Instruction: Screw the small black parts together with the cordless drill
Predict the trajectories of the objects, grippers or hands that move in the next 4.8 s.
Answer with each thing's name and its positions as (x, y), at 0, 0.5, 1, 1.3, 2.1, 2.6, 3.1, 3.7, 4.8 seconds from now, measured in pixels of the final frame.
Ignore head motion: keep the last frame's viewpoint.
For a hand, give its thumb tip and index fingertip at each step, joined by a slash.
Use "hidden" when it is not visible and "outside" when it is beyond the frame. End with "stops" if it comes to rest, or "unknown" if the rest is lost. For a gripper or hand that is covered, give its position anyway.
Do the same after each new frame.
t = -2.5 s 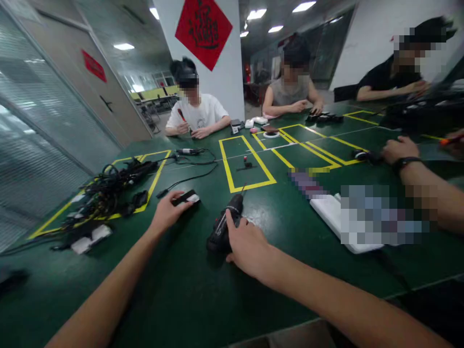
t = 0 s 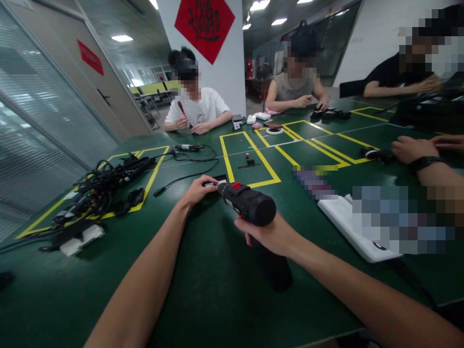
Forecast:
right hand: (233, 225)/(233, 216) (238, 227)/(238, 217) (237, 227)/(236, 216) (238, 227)/(234, 212) (237, 226)/(235, 206) (233, 230)/(236, 222) (238, 227)/(239, 226) (239, 229)/(239, 223) (239, 227)/(239, 219)

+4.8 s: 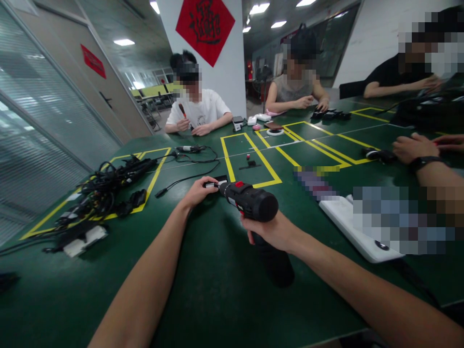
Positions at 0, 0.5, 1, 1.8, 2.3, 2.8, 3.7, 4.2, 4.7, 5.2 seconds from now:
left hand: (218, 189)/(218, 184) (219, 189)/(218, 184) (218, 189)/(219, 185) (217, 191)/(218, 184) (217, 190)/(218, 184) (219, 188)/(218, 184) (219, 189)/(214, 170) (219, 188)/(217, 178) (219, 189)/(217, 180) (219, 188)/(218, 184)

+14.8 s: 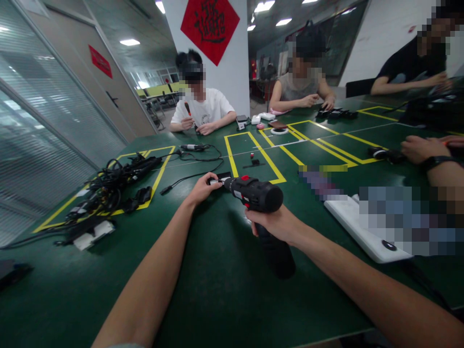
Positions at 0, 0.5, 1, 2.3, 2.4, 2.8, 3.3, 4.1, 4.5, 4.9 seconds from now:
right hand: (245, 219)/(246, 214) (246, 219)/(247, 215) (246, 219)/(247, 216) (246, 219)/(245, 216) (245, 220)/(243, 214) (245, 219)/(243, 214) (243, 225)/(244, 221) (249, 222)/(249, 219) (247, 222)/(248, 220) (247, 222)/(250, 223)

